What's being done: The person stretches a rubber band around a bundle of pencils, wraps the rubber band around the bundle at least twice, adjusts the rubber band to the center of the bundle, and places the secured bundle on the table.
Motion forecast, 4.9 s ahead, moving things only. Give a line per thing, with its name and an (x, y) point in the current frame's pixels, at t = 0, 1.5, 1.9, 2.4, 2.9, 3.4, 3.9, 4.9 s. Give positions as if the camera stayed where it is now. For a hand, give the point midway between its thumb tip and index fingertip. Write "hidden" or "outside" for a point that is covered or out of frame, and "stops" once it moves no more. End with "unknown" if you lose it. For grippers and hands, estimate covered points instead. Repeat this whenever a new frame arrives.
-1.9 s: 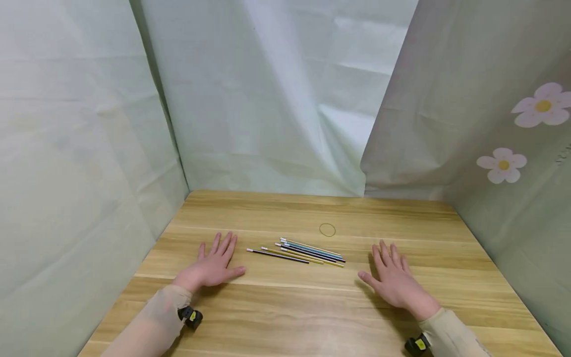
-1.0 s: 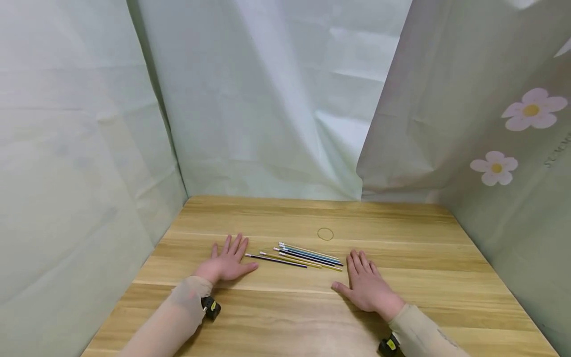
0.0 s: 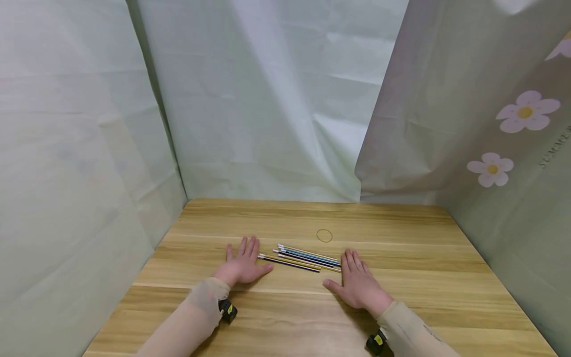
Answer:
left hand: (255, 252) (272, 254) (271, 253) (271, 253) (273, 253) (293, 258) (290, 261) (289, 261)

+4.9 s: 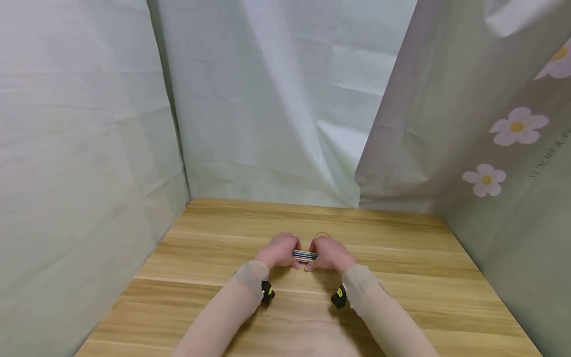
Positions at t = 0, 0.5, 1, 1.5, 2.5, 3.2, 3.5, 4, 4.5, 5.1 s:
bundle of pencils: (304, 256) (304, 257) (304, 257) (304, 258) (303, 257) (305, 254) (306, 248) (306, 244) (304, 242) (302, 240)
left hand: (289, 261) (288, 263) (288, 263) (288, 263) (287, 265) (288, 260) (289, 253) (294, 249) (291, 248) (289, 245)
right hand: (298, 263) (298, 265) (298, 266) (299, 267) (300, 268) (301, 263) (302, 255) (303, 251) (310, 249) (322, 242)

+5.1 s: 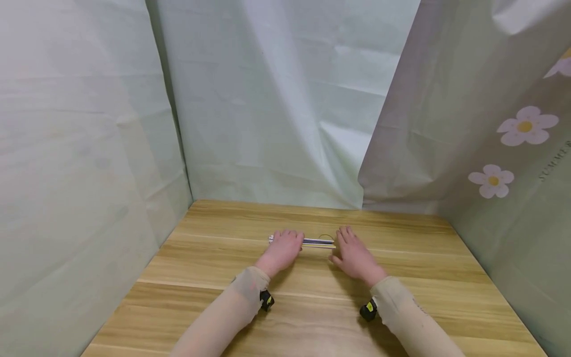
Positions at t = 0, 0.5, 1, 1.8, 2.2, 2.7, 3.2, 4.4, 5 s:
bundle of pencils: (304, 242) (305, 242) (305, 242) (306, 243) (305, 242) (300, 244) (298, 244) (291, 243) (290, 246)

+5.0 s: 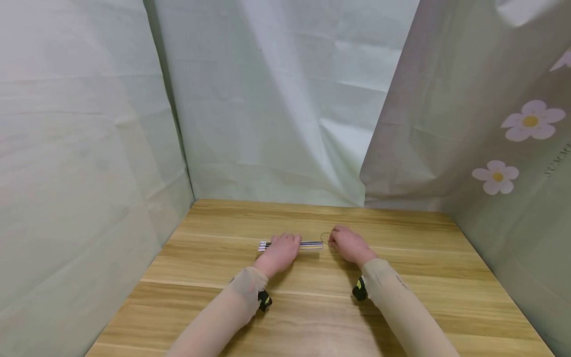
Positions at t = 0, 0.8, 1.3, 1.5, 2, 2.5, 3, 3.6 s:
bundle of pencils: (292, 245) (293, 243) (292, 241) (291, 239) (293, 237) (296, 236) (291, 235) (286, 224)
rubber band: (327, 238) (324, 235) (321, 240) (319, 241) (314, 239) (310, 237) (308, 239) (300, 231)
left hand: (286, 247) (286, 246) (286, 243) (285, 242) (288, 242) (292, 242) (289, 241) (284, 228)
right hand: (321, 245) (319, 232) (313, 237) (312, 237) (309, 242) (301, 247) (296, 259) (297, 232)

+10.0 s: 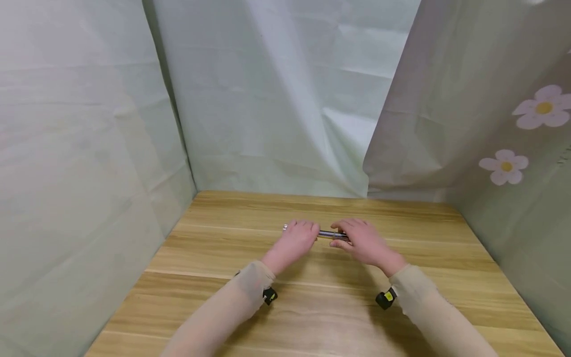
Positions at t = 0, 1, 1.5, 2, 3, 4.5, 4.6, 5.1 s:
bundle of pencils: (319, 233) (321, 230) (321, 234) (319, 233) (317, 237) (313, 245) stops
rubber band: (336, 236) (339, 231) (337, 233) (335, 234) (330, 239) (318, 246) stops
left hand: (305, 235) (306, 234) (307, 236) (307, 238) (311, 240) (298, 247) stops
right hand: (322, 237) (324, 234) (325, 240) (324, 239) (318, 243) (321, 249) stops

